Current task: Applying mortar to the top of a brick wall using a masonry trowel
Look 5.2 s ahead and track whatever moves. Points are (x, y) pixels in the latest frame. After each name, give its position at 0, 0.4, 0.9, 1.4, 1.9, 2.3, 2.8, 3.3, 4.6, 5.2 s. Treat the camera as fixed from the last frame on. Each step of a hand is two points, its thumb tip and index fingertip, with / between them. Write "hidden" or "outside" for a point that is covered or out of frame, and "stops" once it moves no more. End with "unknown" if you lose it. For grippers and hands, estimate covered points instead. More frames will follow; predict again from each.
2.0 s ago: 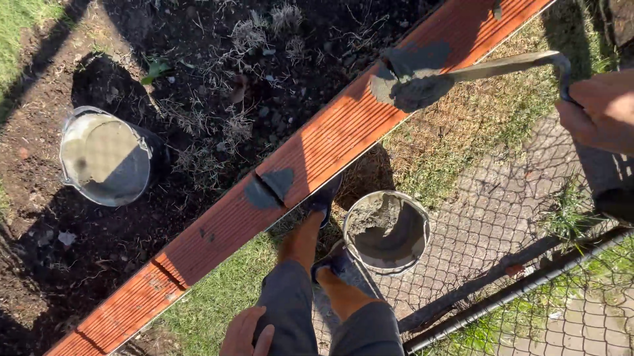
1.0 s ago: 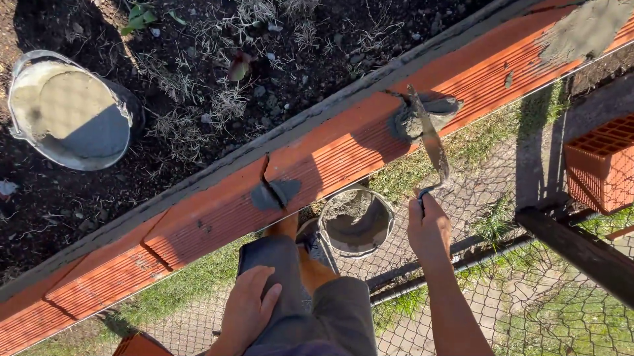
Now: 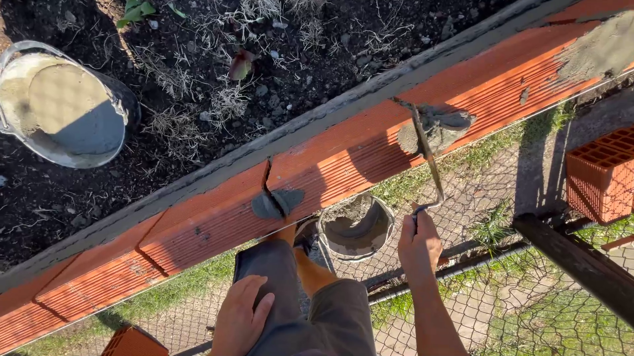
steel masonry trowel: (431, 166) (434, 161) (447, 168) (437, 162) (450, 164) (448, 162) (418, 171) (432, 151) (514, 66) (506, 33)
right hand: (410, 218)/(413, 206) (412, 213)/(415, 203) (424, 226)/(424, 213) (419, 213)/(420, 204) (429, 217)/(428, 205) (427, 216)/(427, 205) (400, 220)/(401, 215) (413, 206)/(412, 215) outside/(583, 1) (540, 7)/(564, 6)

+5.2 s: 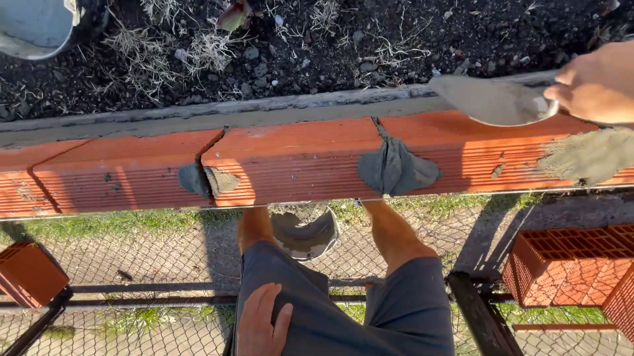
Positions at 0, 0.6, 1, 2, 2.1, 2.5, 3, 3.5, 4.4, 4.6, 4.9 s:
steel masonry trowel: (505, 103) (458, 196) (412, 195) (388, 193) (389, 190) (394, 194) (401, 192) (438, 200) (409, 183) (407, 184) (405, 192)
left hand: (288, 304)/(279, 284) (198, 293)/(200, 270) (202, 297)/(204, 274) (305, 235)/(309, 209) (304, 235)/(310, 209) (303, 241)/(311, 215) (319, 240)/(314, 198) stops
right hand: (546, 91)/(567, 101) (414, 245)/(413, 250) (373, 247)/(377, 256) (345, 241)/(352, 234) (348, 239)/(354, 231) (354, 242)/(359, 232) (357, 241)/(361, 231) (373, 248)/(376, 239) (365, 238)/(368, 229) stops

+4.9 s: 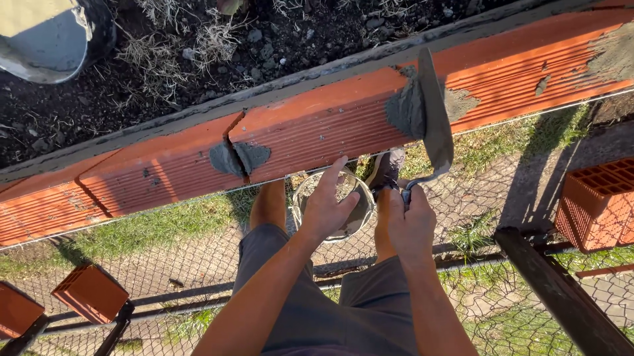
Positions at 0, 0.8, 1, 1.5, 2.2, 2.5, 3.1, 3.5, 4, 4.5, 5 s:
steel masonry trowel: (437, 127) (430, 123) (430, 123) (437, 125) (446, 126) (500, 124) (475, 109) (463, 94) (477, 75) (491, 57) (482, 46)
left hand: (356, 190)/(345, 151) (353, 190)/(344, 151) (354, 191)/(344, 152) (354, 191)/(345, 152) (352, 191)/(347, 153) (348, 190)/(346, 152) (353, 193)/(344, 156) (364, 187)/(344, 152) (367, 185)/(351, 149) (373, 191)/(354, 159) (374, 193)/(355, 160)
right hand: (401, 185)/(401, 175) (392, 190)/(397, 180) (393, 187)/(397, 176) (398, 188)/(400, 175) (406, 192)/(408, 181) (471, 197)/(464, 195) (531, 125)/(551, 133) (527, 114)/(548, 122) unknown

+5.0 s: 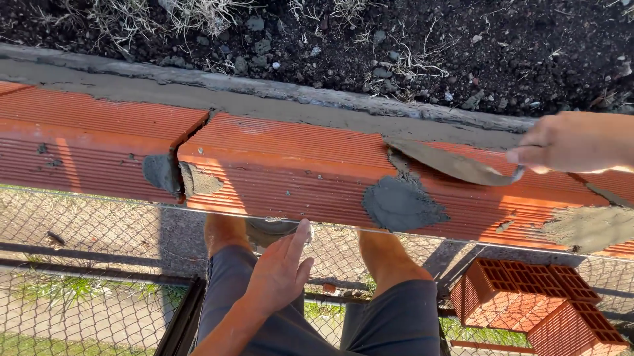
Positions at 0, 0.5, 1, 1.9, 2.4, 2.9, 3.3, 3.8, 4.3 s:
steel masonry trowel: (464, 168) (575, 228) (306, 302) (252, 250) (262, 203) (266, 201) (284, 280) (344, 256) (297, 207)
left hand: (312, 260)/(307, 222) (286, 261)/(300, 222) (141, 258)/(160, 234) (107, 244)/(118, 223) (109, 231)/(127, 208) (113, 225)/(133, 203) (124, 232)/(135, 206) (125, 226)/(138, 199) (122, 224)/(130, 200)
right hand: (496, 158)/(526, 181) (554, 323)/(533, 330) (283, 325)/(267, 322) (221, 256)/(208, 253) (243, 199)/(233, 196) (242, 205)/(227, 210) (261, 281)/(241, 268) (310, 244)/(292, 233) (264, 222)/(250, 214)

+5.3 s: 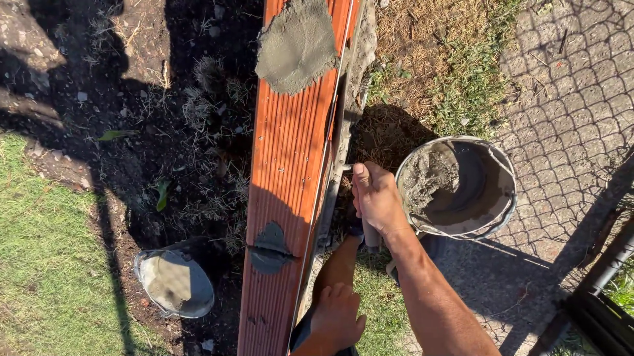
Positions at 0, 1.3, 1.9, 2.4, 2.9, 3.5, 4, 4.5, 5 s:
steel masonry trowel: (332, 129) (398, 162) (338, 175) (335, 174) (506, 219) (522, 248) (532, 284) (417, 229) (426, 263)
dark bucket of thick mortar: (456, 188) (456, 188) (456, 188) (456, 188) (456, 188) (456, 186) (434, 228) (407, 257) (403, 262)
left hand: (365, 318)/(354, 305) (366, 321)/(354, 307) (364, 319)/(353, 303) (362, 319)/(351, 307) (388, 302)/(379, 298) (456, 276)/(458, 250) (460, 285)/(455, 289) (392, 324)/(388, 317) outside
right hand: (356, 166)/(358, 187) (411, 212)/(412, 234) (357, 207)/(364, 215) (351, 200)/(357, 215) (497, 271)/(495, 278) (503, 247)/(504, 251) (525, 343)/(514, 324) (425, 268)/(434, 265) (431, 296)/(439, 298)

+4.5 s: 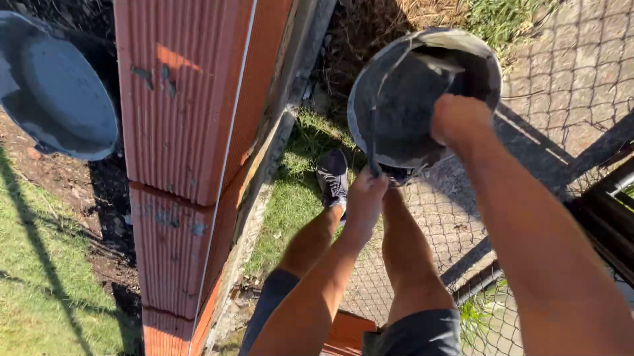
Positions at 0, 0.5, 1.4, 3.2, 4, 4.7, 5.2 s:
steel masonry trowel: (441, 69) (451, 107) (443, 144) hidden outside outside outside
dark bucket of thick mortar: (424, 99) (411, 115) stops
left hand: (386, 184)/(380, 179) (317, 296)/(310, 273) (320, 300)/(315, 288) (336, 273)/(324, 268) (346, 261)/(343, 255) stops
right hand: (437, 128)/(448, 128) (447, 154)/(457, 157) (464, 190)/(470, 187) unknown

